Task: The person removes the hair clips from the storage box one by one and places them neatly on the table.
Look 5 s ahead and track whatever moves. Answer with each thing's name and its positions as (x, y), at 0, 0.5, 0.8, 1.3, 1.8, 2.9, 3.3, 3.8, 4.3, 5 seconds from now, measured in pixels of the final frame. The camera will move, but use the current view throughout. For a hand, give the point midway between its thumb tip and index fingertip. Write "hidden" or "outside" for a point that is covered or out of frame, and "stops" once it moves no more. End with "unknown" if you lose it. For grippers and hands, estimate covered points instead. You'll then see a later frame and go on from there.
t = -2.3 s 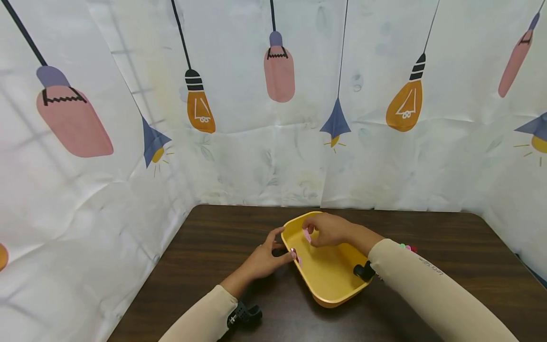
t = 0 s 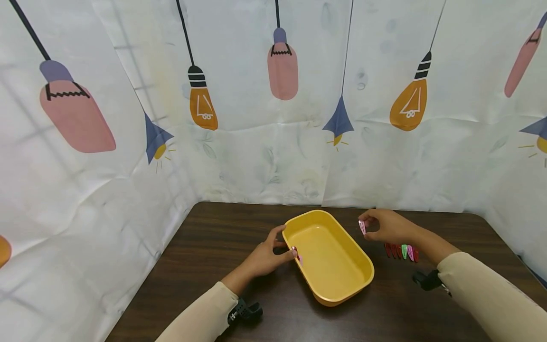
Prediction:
light pink hair clip: (362, 227) (374, 230) (382, 230) (393, 233) (402, 235) (418, 246) (420, 250) stops
right hand: (354, 231) (367, 233) (376, 233) (387, 237) (396, 240) (413, 251) (416, 256) (416, 258) (417, 258) (405, 241)

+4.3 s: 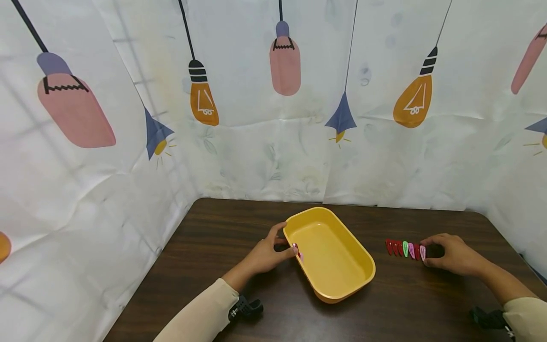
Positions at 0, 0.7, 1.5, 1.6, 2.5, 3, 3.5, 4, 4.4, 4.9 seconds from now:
right hand: (418, 256) (407, 239) (386, 226) (382, 224) (356, 218) (340, 219) (326, 219) (313, 220) (305, 222) (298, 231)

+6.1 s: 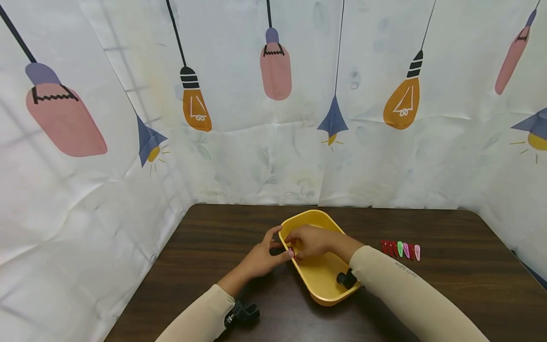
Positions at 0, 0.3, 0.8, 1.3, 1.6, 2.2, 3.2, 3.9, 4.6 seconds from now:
red hair clip: hidden hidden hidden (293, 247) (296, 241) (305, 235) (323, 226) (339, 224) (361, 228)
right hand: (282, 255) (282, 255) (283, 259) (284, 253) (287, 249) (294, 243) (314, 231) (330, 229) (352, 232)

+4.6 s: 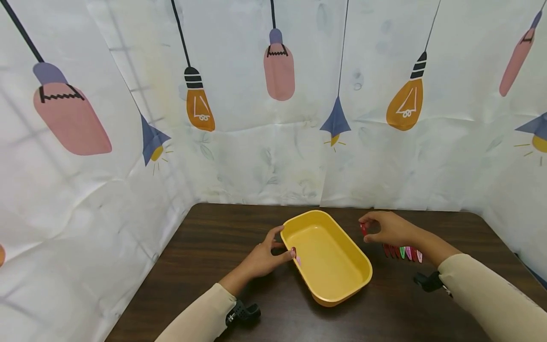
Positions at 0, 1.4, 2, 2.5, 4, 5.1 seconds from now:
red hair clip: (363, 229) (398, 236) (411, 240) (419, 244) (425, 254) (425, 255)
right hand: (354, 232) (389, 239) (404, 243) (413, 248) (419, 258) (389, 231)

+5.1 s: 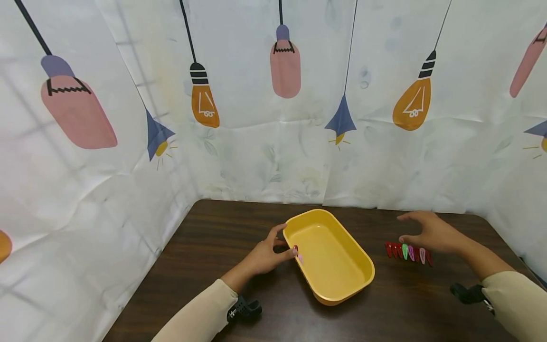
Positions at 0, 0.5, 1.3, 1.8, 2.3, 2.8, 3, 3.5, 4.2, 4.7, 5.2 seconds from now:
right hand: (393, 231) (379, 222) (355, 211) (341, 210) (326, 210) (314, 212) (309, 214) (297, 226) (290, 244) (290, 252) (289, 257)

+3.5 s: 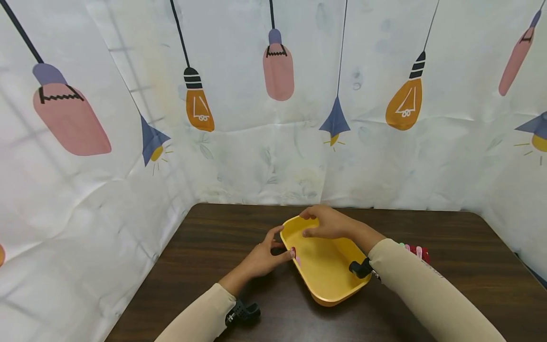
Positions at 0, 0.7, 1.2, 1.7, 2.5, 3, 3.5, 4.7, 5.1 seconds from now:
red hair clip: (294, 251) (294, 251) (294, 251) (294, 252) hidden hidden (294, 248) (312, 229) (322, 226)
right hand: (293, 228) (287, 245) (287, 253) (286, 259) (286, 258) (285, 259) (286, 256) (303, 235) (312, 231)

